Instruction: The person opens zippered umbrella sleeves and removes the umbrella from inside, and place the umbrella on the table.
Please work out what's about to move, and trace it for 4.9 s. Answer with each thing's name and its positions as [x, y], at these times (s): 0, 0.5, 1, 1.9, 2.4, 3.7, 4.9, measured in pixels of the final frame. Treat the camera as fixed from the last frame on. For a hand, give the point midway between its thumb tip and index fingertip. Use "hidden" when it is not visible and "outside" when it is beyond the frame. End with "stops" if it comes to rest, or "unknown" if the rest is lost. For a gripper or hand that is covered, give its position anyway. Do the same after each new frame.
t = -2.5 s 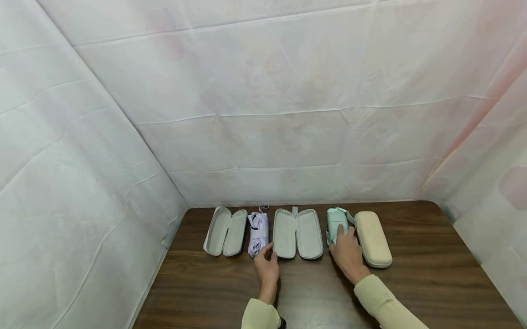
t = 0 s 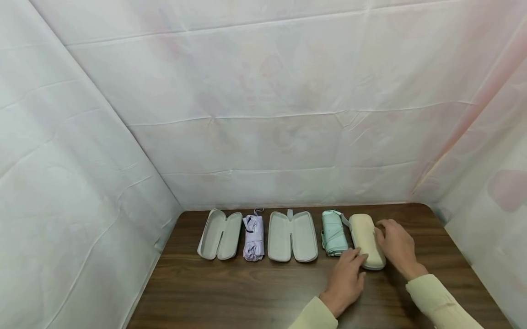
cream zippered umbrella case: [367, 241] [367, 241] [367, 240] [367, 250] [368, 252] [372, 257] [374, 259]
left hand: [367, 266] [377, 270] [380, 271] [373, 277] [368, 275] [364, 280] [361, 276]

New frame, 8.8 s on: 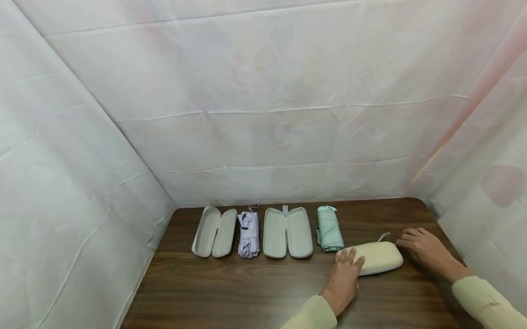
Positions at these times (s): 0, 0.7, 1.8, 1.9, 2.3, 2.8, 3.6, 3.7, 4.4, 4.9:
right hand: [403, 246] [406, 253] [402, 249] [402, 249] [404, 251] [407, 255] [414, 265] [414, 266] [413, 272] [413, 276]

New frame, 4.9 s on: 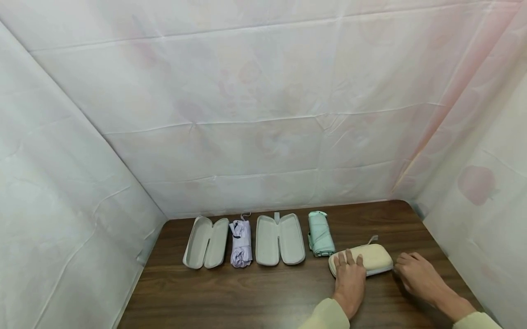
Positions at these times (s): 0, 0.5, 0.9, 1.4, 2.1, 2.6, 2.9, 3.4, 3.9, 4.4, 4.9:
right hand: [402, 275] [398, 276] [396, 278] [376, 283] [378, 284] [377, 280] [376, 280] [374, 282] [371, 284] [370, 285] [368, 290]

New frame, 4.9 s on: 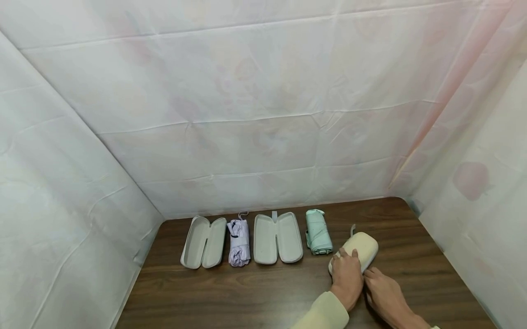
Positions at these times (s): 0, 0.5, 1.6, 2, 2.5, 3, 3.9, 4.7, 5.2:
left hand: [359, 260] [359, 261] [364, 274] [365, 274] [365, 274] [364, 274] [364, 276] [371, 274] [371, 272]
right hand: [366, 287] [364, 287] [376, 277] [378, 279] [378, 287] [376, 290] [376, 291] [383, 290] [381, 293]

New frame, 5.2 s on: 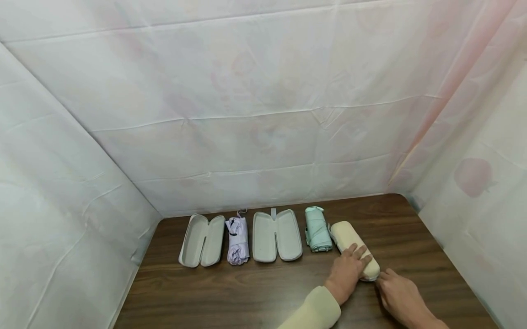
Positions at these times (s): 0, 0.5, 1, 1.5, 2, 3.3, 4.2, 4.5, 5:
left hand: [371, 270] [373, 268] [368, 263] [372, 263] [371, 263] [371, 263] [358, 261] stops
right hand: [381, 290] [380, 291] [394, 288] [400, 285] [399, 287] [384, 294] [382, 290] stops

